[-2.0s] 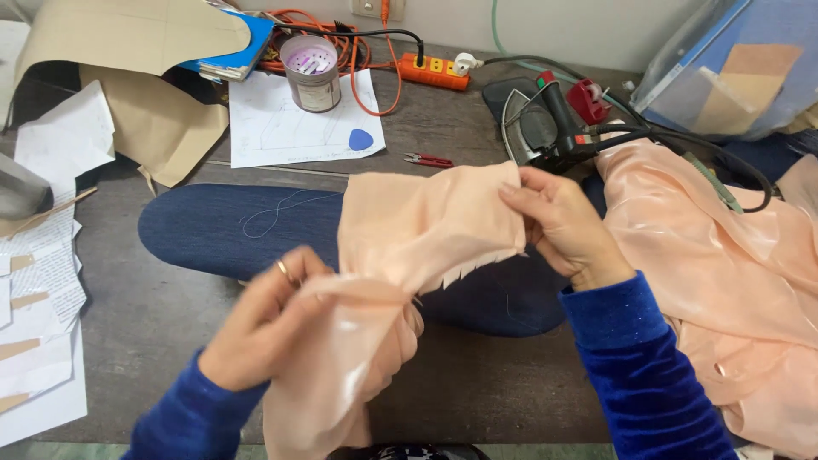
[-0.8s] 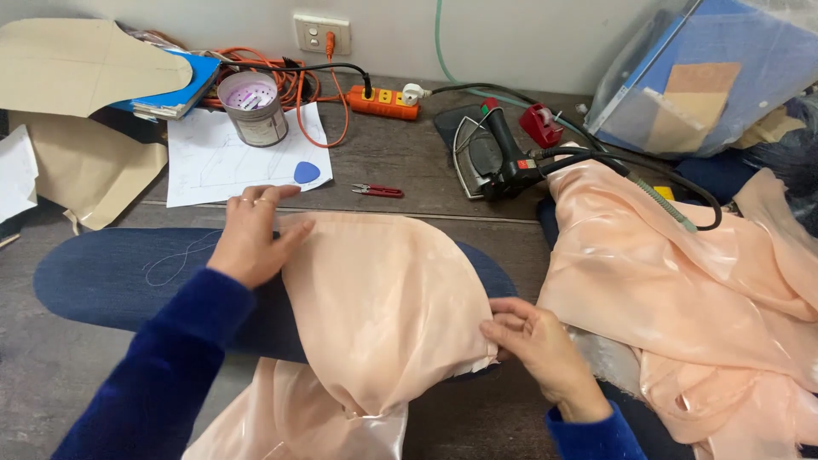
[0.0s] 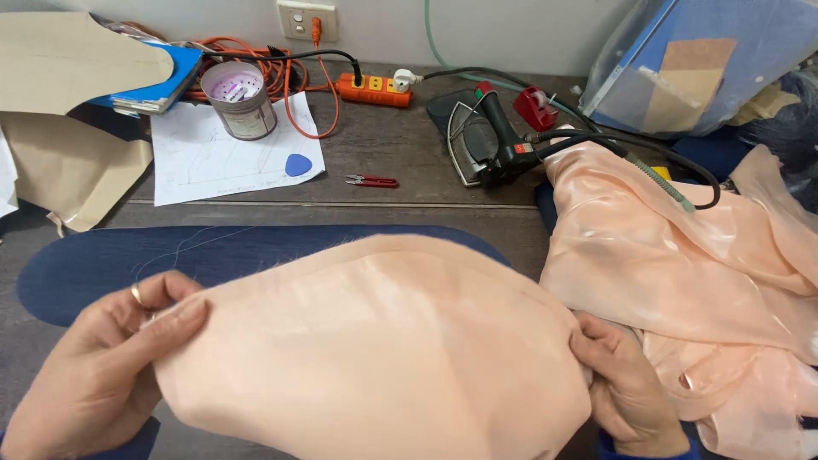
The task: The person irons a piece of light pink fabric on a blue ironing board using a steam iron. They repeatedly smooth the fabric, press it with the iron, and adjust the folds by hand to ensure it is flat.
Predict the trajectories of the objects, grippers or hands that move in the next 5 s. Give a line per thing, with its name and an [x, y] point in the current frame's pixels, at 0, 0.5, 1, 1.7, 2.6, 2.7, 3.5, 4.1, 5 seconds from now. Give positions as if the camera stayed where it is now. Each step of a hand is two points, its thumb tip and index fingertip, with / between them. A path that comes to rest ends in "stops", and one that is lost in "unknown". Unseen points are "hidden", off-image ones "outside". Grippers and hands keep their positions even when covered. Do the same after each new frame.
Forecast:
light pink satin fabric piece: [383, 364] [400, 324] [391, 335] [436, 347] [350, 247] [321, 264] [289, 294] [355, 275] [341, 299]
left hand: [204, 300]/[205, 316] [273, 268]/[270, 284] [275, 271]/[267, 277] [392, 360]/[407, 318] [118, 295]/[118, 293] [145, 327]/[124, 338] [138, 456]/[148, 444] [341, 366]/[353, 338] [297, 331]/[331, 314]
right hand: [564, 336]/[552, 329] [505, 268]/[507, 273] [506, 261]/[509, 252] [456, 435]/[451, 432] [486, 177]/[482, 167] [448, 221]/[444, 194] [383, 220]/[381, 215] [356, 312]/[362, 322] [352, 320]/[360, 318]

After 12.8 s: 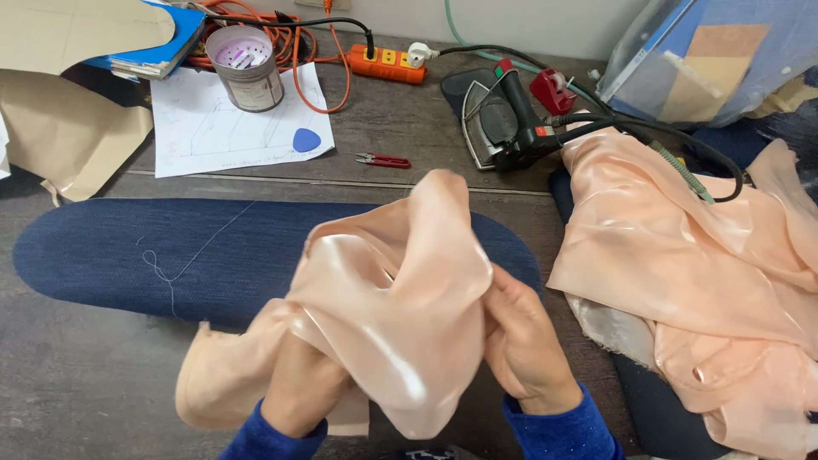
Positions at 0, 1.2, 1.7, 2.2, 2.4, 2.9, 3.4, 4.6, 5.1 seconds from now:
light pink satin fabric piece: [377, 307] [415, 303] [389, 298] [389, 300] [379, 307] [370, 314] [361, 296] [427, 338] [423, 355]
right hand: [479, 279]/[454, 259] [487, 321]/[479, 312] [418, 385]/[412, 332] [420, 335]/[422, 332] [447, 304]/[449, 308] [458, 303]/[456, 294] [401, 374]/[411, 339] [466, 305]/[472, 284] [480, 318]/[481, 323]

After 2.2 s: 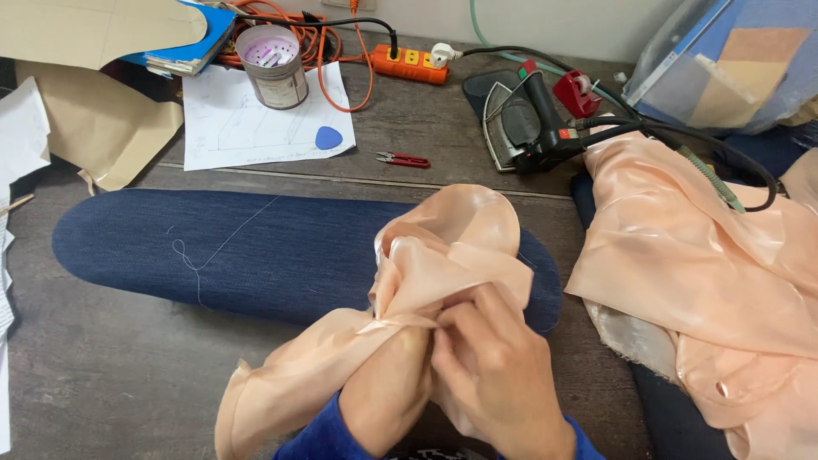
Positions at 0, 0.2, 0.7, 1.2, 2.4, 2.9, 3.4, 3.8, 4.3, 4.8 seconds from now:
light pink satin fabric piece: [409, 296] [400, 302] [392, 308] [384, 290] [446, 336] [443, 352] [449, 357] [438, 363] [437, 393] [434, 354]
left hand: [445, 442]/[460, 413] [435, 347]/[457, 312] [334, 289]/[365, 296] [336, 260]/[379, 256] [440, 308]/[437, 299] [423, 313]/[422, 314] [445, 333]/[449, 321] [408, 346]/[430, 333] [437, 360]/[455, 347] [407, 349]/[430, 305]
right hand: [440, 331]/[442, 329] [468, 302]/[470, 306] [479, 302]/[476, 293] [420, 370]/[431, 336] [486, 304]/[492, 284] [501, 318]/[502, 323] [480, 311]/[473, 313] [483, 304]/[473, 299] [441, 359]/[435, 356] [494, 317]/[487, 308]

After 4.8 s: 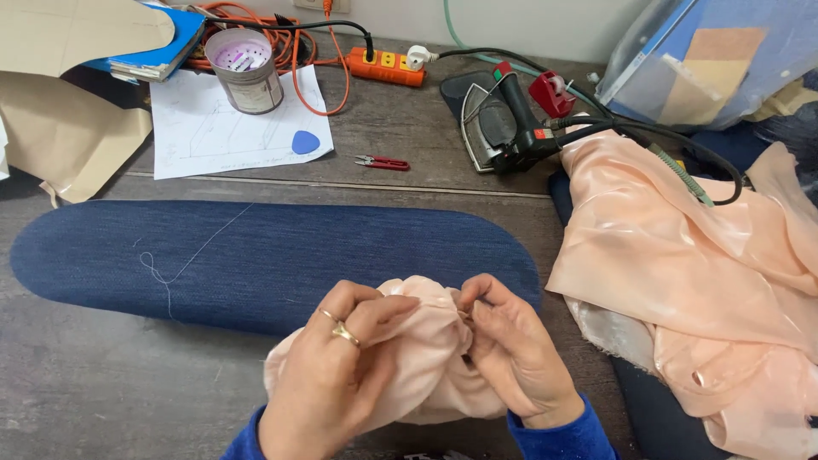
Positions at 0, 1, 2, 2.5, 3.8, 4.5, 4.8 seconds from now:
left hand: [389, 348]/[410, 301] [402, 368]/[392, 351] [367, 341]/[360, 348] [343, 312]/[345, 306] [421, 340]/[423, 335] [408, 332]/[406, 336] [430, 367]/[433, 332]
right hand: [475, 311]/[468, 303] [482, 310]/[477, 289] [478, 316]/[475, 295] [463, 330]/[459, 311] [464, 334]/[460, 330] [472, 336]/[460, 354] [464, 331]/[457, 351]

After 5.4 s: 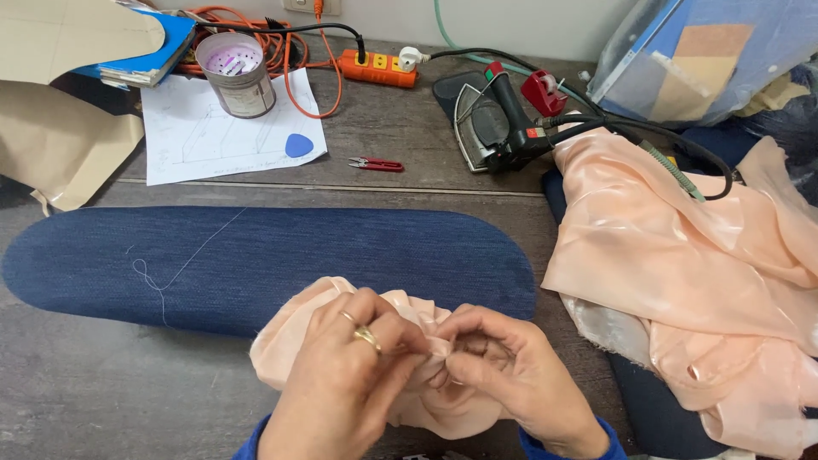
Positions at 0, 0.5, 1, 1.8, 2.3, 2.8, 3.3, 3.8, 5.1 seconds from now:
light pink satin fabric piece: [419, 373] [409, 368] [422, 385] [455, 353] [287, 429] [401, 379] [410, 378] [403, 379] [416, 354]
left hand: [418, 352]/[421, 349] [414, 335]/[406, 337] [430, 338]/[427, 324] [369, 396]/[360, 383] [151, 385]/[154, 382] [401, 304]/[392, 286] [363, 337]/[361, 337] [356, 330]/[355, 343] [407, 253]/[410, 254]
right hand: [448, 361]/[437, 342] [451, 364]/[446, 337] [459, 350]/[455, 346] [551, 280]/[549, 283] unknown

